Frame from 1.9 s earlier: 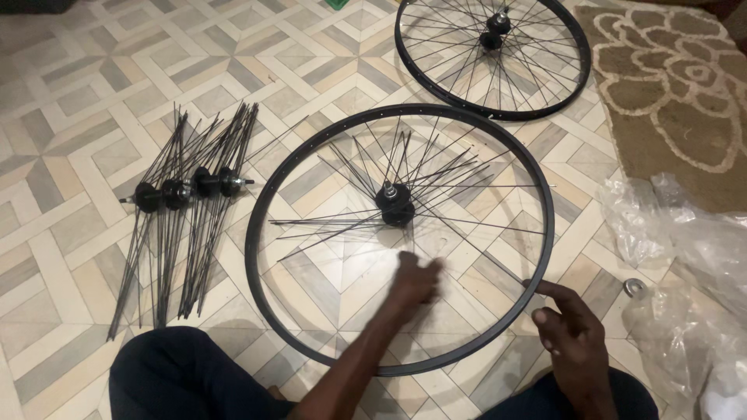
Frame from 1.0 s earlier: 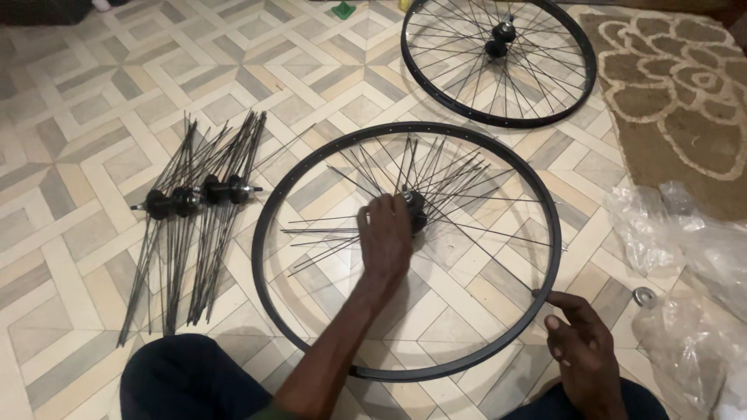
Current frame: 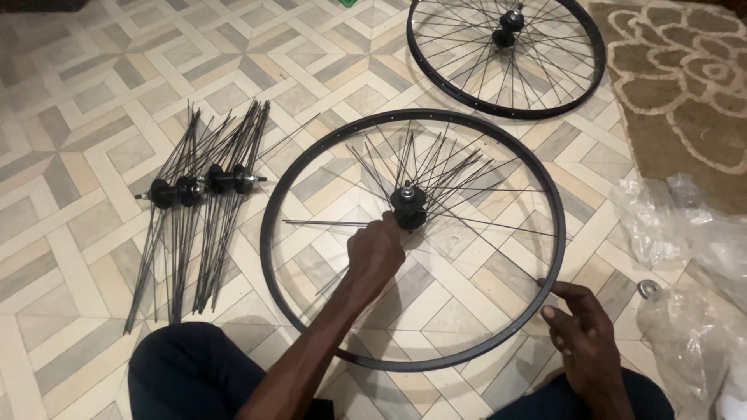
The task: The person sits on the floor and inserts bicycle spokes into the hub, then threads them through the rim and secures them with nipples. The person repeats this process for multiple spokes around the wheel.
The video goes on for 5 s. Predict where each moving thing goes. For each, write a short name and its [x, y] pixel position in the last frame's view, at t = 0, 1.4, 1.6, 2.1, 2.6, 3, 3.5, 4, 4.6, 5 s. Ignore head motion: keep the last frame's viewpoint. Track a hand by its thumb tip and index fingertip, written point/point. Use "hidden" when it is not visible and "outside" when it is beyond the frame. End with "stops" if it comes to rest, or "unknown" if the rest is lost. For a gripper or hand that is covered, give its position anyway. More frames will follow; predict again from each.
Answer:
left hand: [392, 232]/[389, 222] [437, 266]/[446, 243] [488, 292]/[480, 290] [523, 283]/[523, 289] [525, 276]/[518, 279] [524, 275]/[517, 278] [524, 274]/[516, 279] [524, 276]/[517, 280] [524, 274]/[516, 278] [536, 289]/[524, 274]
right hand: [545, 311]/[550, 289] [552, 307]/[552, 288] [561, 305]/[551, 285] [590, 311]/[577, 300] [580, 307]/[576, 305] [567, 311]/[561, 309] [557, 314]/[563, 306] [554, 316]/[559, 309] [557, 312]/[565, 304] [550, 312]/[549, 306]

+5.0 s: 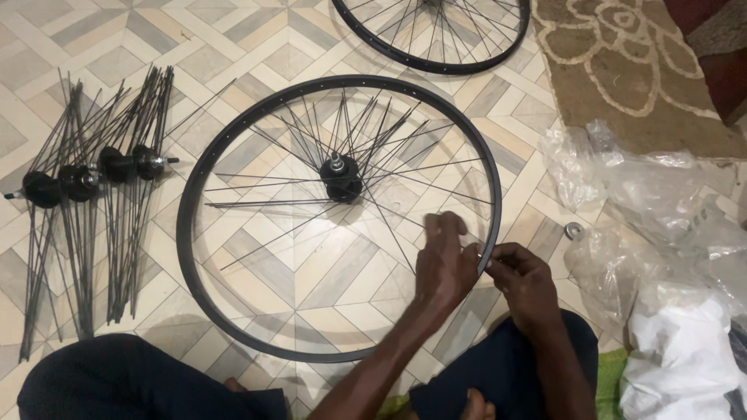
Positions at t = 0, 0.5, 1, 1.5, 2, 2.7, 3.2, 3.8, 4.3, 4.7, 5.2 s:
handful of small silver spoke nipples: [514, 272] [513, 270] [511, 271] hidden hidden hidden hidden hidden hidden [486, 285] hidden
left hand: [472, 243]/[461, 230] [478, 244]/[482, 218] [483, 243]/[488, 212] [473, 242]/[483, 224] [467, 237]/[474, 223] [453, 237]/[453, 245] [453, 235]/[454, 245] [454, 233]/[454, 246] [455, 236]/[456, 246] [435, 259]/[398, 234] [444, 261]/[442, 267]
right hand: [487, 263]/[486, 258] [488, 267]/[492, 254] [487, 265]/[490, 255] [488, 264]/[488, 256] [486, 263]/[485, 257] [477, 266]/[480, 255] [489, 257]/[485, 246] [485, 264]/[488, 251] [493, 252]/[488, 247] [485, 246]/[471, 257] [515, 231]/[491, 236]

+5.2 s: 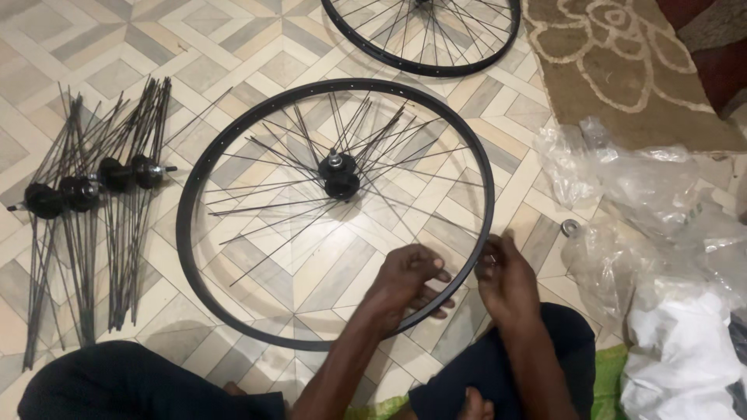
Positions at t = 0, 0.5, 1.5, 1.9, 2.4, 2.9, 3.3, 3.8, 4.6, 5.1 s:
left hand: [439, 260]/[438, 266] [460, 234]/[456, 238] [455, 233]/[450, 240] [454, 234]/[451, 241] [455, 234]/[445, 238] [474, 250]/[480, 222] [465, 249]/[479, 219] [471, 250]/[478, 214] [348, 227]/[340, 200] [385, 236]/[347, 231]
right hand: [509, 229]/[486, 235] [499, 265]/[498, 259] [481, 266]/[484, 260] [483, 269]/[485, 263] [480, 265]/[481, 261] [476, 271]/[478, 260] [474, 272]/[476, 263] [473, 272]/[476, 264] [482, 269]/[482, 260] [506, 283]/[498, 265]

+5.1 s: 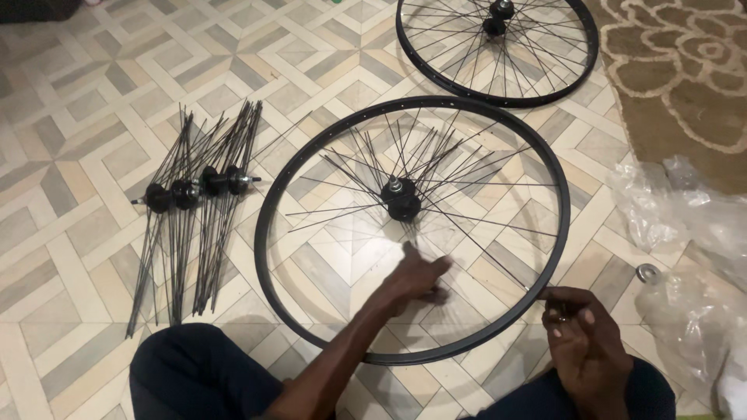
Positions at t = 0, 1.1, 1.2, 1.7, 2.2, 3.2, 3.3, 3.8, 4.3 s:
handful of small silver spoke nipples: [560, 316] [560, 313] [560, 314] hidden hidden hidden hidden [575, 323] hidden
left hand: [442, 260]/[403, 252] [384, 200]/[387, 187] [379, 206]/[383, 190] [411, 228]/[420, 229] [399, 234]/[409, 243] [494, 284]/[490, 296] [501, 280]/[496, 287] [522, 273]/[513, 280] [513, 257]/[518, 270]
right hand: [572, 324]/[564, 304] [577, 302]/[559, 293] [576, 301]/[561, 291] [566, 298]/[562, 291] [568, 298]/[561, 291] [564, 292]/[566, 276] [577, 292]/[577, 272] [590, 306]/[570, 294] [571, 312]/[567, 294]

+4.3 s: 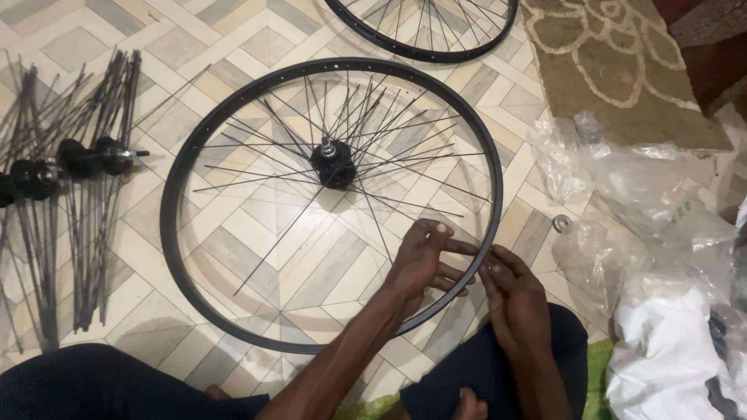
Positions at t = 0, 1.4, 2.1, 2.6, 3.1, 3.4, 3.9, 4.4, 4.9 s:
left hand: [444, 220]/[449, 231] [461, 233]/[462, 244] [462, 236]/[462, 247] [459, 235]/[461, 247] [455, 233]/[432, 239] [466, 240]/[457, 232] [471, 247]/[475, 216] stops
right hand: [497, 266]/[493, 249] [526, 273]/[524, 264] [504, 276]/[512, 266] [498, 277]/[507, 266] [493, 267]/[493, 259] [483, 269]/[486, 254] [478, 268]/[482, 255] stops

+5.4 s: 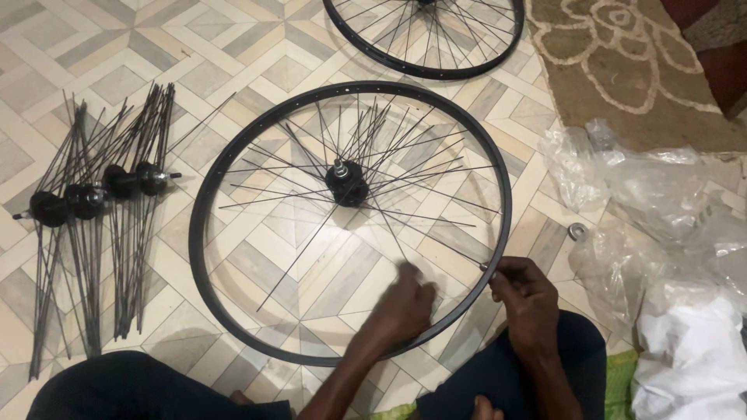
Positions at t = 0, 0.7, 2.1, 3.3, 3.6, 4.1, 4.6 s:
left hand: [435, 282]/[407, 263] [467, 244]/[465, 250] [469, 244]/[468, 252] [463, 249]/[459, 268] [319, 178]/[318, 187] [208, 161]/[202, 176] [211, 161]/[205, 176]
right hand: [493, 275]/[493, 266] [517, 275]/[515, 262] [504, 285]/[509, 276] [500, 280]/[482, 263] [505, 301]/[502, 279] [527, 298]/[509, 290] [520, 296]/[506, 287]

